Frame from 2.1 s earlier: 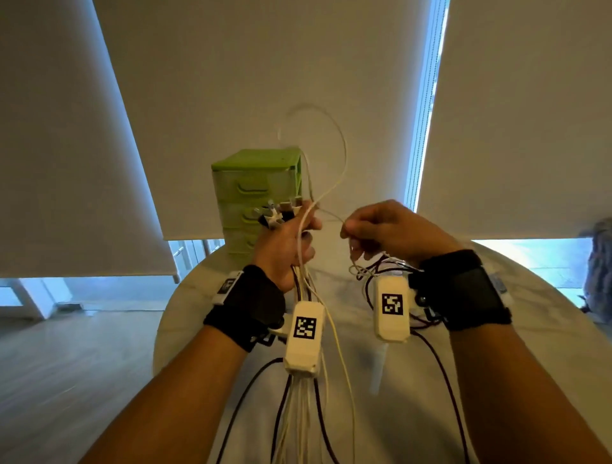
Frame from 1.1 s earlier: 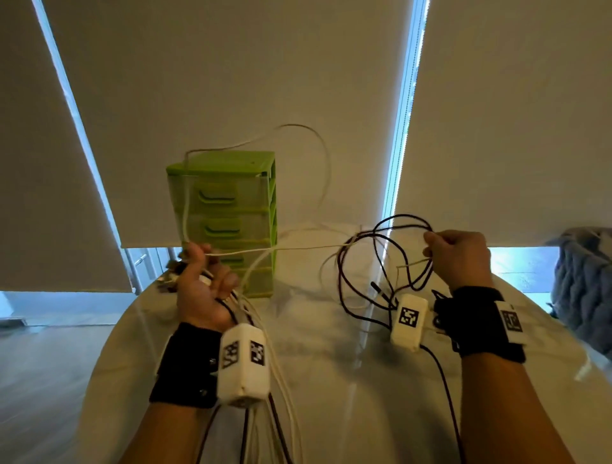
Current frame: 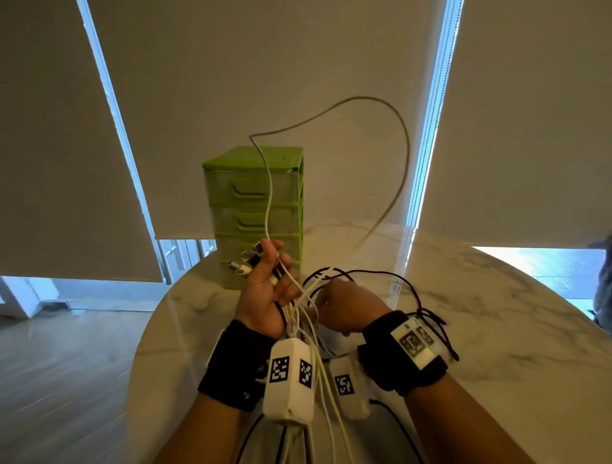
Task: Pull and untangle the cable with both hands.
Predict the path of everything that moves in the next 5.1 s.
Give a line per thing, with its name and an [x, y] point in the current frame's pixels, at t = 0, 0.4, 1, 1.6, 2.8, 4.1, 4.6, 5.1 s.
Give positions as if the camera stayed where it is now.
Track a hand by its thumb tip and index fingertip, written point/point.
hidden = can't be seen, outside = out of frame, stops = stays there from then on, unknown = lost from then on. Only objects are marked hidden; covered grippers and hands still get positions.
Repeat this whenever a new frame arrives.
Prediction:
bundle of white and black cables: [290, 311] [288, 329] [311, 328] [287, 314] [227, 318] [249, 327] [251, 300] [244, 286]
thin white cable: [311, 292] [365, 260] [372, 221] [396, 228] [382, 255] [325, 250] [329, 258] [305, 240]
black cable: [368, 292] [368, 258] [365, 280] [352, 273] [340, 334] stops
left hand: [269, 234]/[282, 247] [312, 258]/[323, 257] [337, 268]/[331, 272] [309, 248]/[312, 247] [308, 285]/[274, 279] [319, 280]/[307, 280] [278, 218]/[286, 232] [280, 186]/[286, 197]
right hand: [300, 311]/[319, 322] [363, 218]/[356, 241] [374, 217]/[368, 235] [447, 194]/[454, 205] [428, 231]/[446, 222] [322, 242]/[308, 237] [362, 265]/[365, 208] [269, 283]/[275, 230]

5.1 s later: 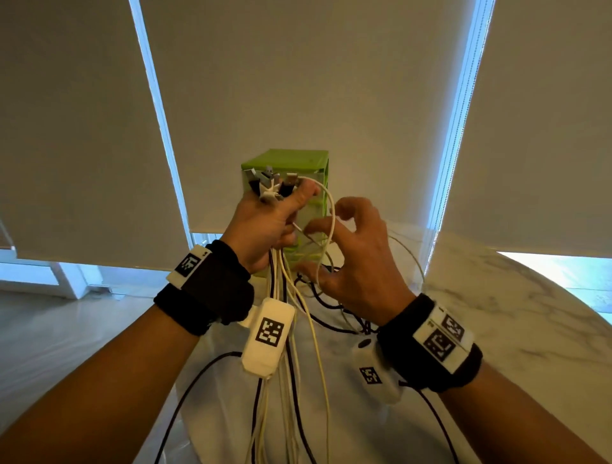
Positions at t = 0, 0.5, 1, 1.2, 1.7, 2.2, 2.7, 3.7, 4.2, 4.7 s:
bundle of white and black cables: [278, 265] [249, 251] [219, 247] [256, 265] [307, 290] [262, 281] [302, 298] [297, 298] [281, 301] [289, 295]
thin white cable: [330, 230] [344, 227] [349, 227] [373, 244] [373, 203] [339, 226] [358, 218] [356, 237] [383, 225] [372, 239]
black cable: [330, 306] [390, 293] [411, 287] [395, 283] [359, 295] [373, 295] [364, 288] [359, 298] [347, 302] [347, 301]
left hand: [311, 184]/[315, 193] [276, 148]/[285, 158] [217, 174]/[215, 177] [284, 198]/[283, 197] [369, 231]/[357, 232] [300, 207]/[296, 212] [343, 241]/[334, 243] [319, 239]/[314, 245] [305, 239]/[303, 248] [318, 229]/[314, 242]
right hand: [298, 264]/[305, 220] [382, 256]/[393, 250] [439, 255]/[449, 231] [395, 247]/[405, 248] [350, 245]/[362, 237] [391, 247]/[386, 249] [386, 225]/[378, 229] [404, 238]/[388, 261] [440, 236]/[435, 230] [339, 253]/[351, 262]

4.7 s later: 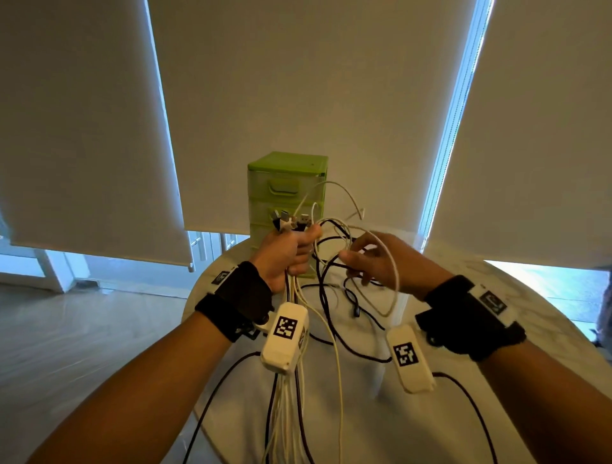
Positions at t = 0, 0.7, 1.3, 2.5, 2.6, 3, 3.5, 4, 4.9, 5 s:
bundle of white and black cables: [292, 285] [286, 291] [290, 290] [275, 290] [277, 295] [271, 313] [279, 318] [265, 314] [259, 301] [266, 304]
thin white cable: [368, 237] [354, 242] [355, 249] [331, 234] [321, 235] [332, 251] [357, 254] [373, 245] [332, 242] [336, 238]
black cable: [344, 292] [346, 305] [345, 305] [335, 299] [337, 300] [340, 302] [344, 301] [347, 295] [330, 287] [331, 288]
left hand: [319, 227]/[316, 238] [331, 242]/[327, 250] [338, 235]/[335, 239] [314, 235]/[309, 241] [318, 238]/[313, 239] [317, 255]/[304, 259] [331, 291]/[324, 280] [328, 287]/[316, 278] [305, 254]/[304, 260] [307, 254]/[303, 259]
right hand: [339, 249]/[348, 258] [351, 261]/[365, 261] [349, 266]/[339, 261] [350, 235]/[338, 238] [346, 246]/[343, 253] [364, 241]/[364, 236] [389, 236]/[394, 231] [421, 221]/[435, 228] [360, 227]/[361, 238] [385, 222]/[384, 235]

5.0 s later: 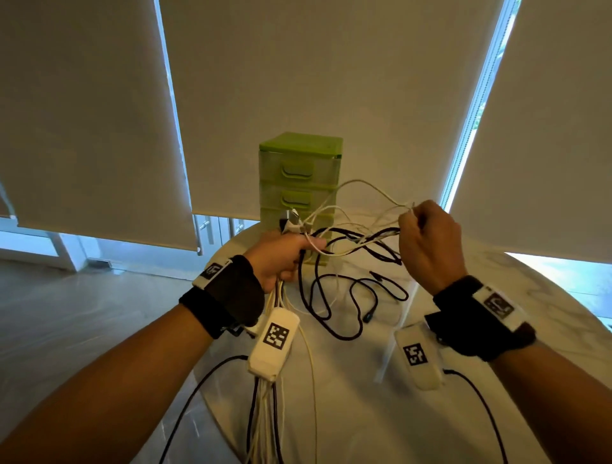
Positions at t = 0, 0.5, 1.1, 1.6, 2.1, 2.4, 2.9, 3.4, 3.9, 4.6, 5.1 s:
bundle of white and black cables: [279, 292] [285, 294] [288, 294] [295, 300] [284, 296] [291, 295] [294, 298] [285, 291] [258, 286] [322, 269] [311, 262]
thin white cable: [354, 225] [358, 219] [359, 211] [368, 225] [386, 246] [405, 238] [380, 243] [402, 230] [462, 212] [488, 289] [422, 325]
black cable: [346, 277] [358, 270] [356, 268] [371, 266] [363, 273] [373, 271] [379, 280] [395, 282] [424, 320] stops
left hand: [323, 241]/[319, 246] [329, 240]/[321, 242] [325, 237]/[322, 250] [338, 249]/[331, 254] [318, 250]/[314, 254] [331, 249]/[318, 253] [336, 248]/[324, 254] [323, 232]/[323, 239] [267, 238]/[269, 237] [370, 202]/[372, 205] [342, 185]/[350, 204]
right hand: [409, 208]/[406, 222] [408, 193]/[404, 203] [385, 228]/[372, 235] [408, 228]/[402, 232] [456, 224]/[459, 247] [514, 208]/[511, 224] [420, 233]/[410, 224] [433, 221]/[438, 230] [480, 186]/[496, 184] [483, 158]/[469, 173] [385, 260]/[371, 224]

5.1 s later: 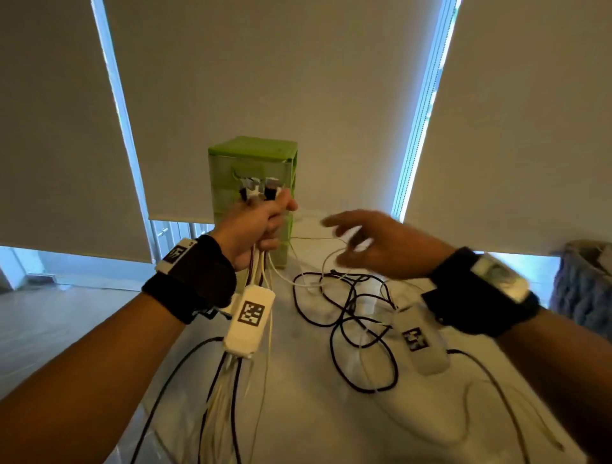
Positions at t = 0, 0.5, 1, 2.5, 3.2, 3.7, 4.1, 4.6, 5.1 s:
bundle of white and black cables: [258, 266] [164, 248] [279, 271] [269, 241] [220, 250] [272, 251] [216, 232] [233, 263] [294, 285]
thin white cable: [363, 320] [336, 235] [370, 133] [323, 194] [304, 208] [319, 225] [304, 211] [398, 181] [379, 224]
black cable: [349, 316] [349, 316] [349, 316] [335, 259] [368, 248] [351, 288] [351, 288] [393, 270] [358, 283]
left hand: [287, 189]/[295, 208] [180, 188]/[191, 186] [328, 197]/[329, 212] [285, 163]/[296, 166] [214, 178]/[210, 188] [292, 176]/[290, 180] [210, 146]/[203, 158] [269, 200]/[255, 193] [349, 257]/[346, 255]
right hand: [329, 260]/[316, 226] [382, 217]/[389, 234] [319, 130]/[318, 98] [366, 197]/[356, 198] [484, 227]/[479, 229] [293, 258]/[294, 237] [354, 244]/[352, 213] [376, 239]/[375, 244] [357, 227]/[349, 236]

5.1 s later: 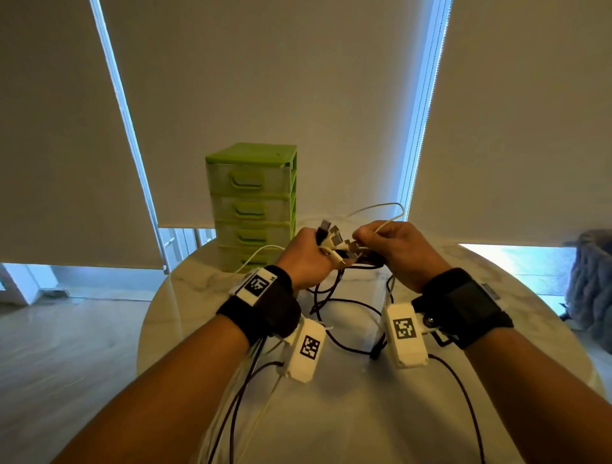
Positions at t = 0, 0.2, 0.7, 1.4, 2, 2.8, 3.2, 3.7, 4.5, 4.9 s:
bundle of white and black cables: [296, 292] [292, 289] [283, 280] [263, 268] [299, 280] [268, 266] [276, 264] [280, 264] [260, 266] [260, 273]
thin white cable: [381, 225] [373, 228] [362, 232] [352, 232] [370, 221] [335, 233] [342, 220] [323, 231] [350, 223] [339, 240]
black cable: [349, 297] [344, 285] [344, 259] [354, 261] [340, 285] [307, 274] [313, 282] [312, 279] [311, 279] [318, 286]
left hand: [351, 260]/[349, 258] [334, 242]/[334, 240] [283, 232]/[293, 234] [251, 216]/[264, 221] [352, 223]/[351, 209] [274, 199]/[284, 204] [277, 204]/[281, 211] [279, 205]/[286, 215] [256, 218]/[263, 226] [260, 220]/[263, 227]
right hand: [358, 229]/[350, 239] [389, 214]/[380, 227] [427, 204]/[414, 213] [429, 212]/[420, 219] [377, 184]/[370, 188] [347, 231]/[341, 245] [349, 231]/[349, 222] [323, 230]/[326, 227] [404, 198]/[406, 208] [372, 272]/[374, 239]

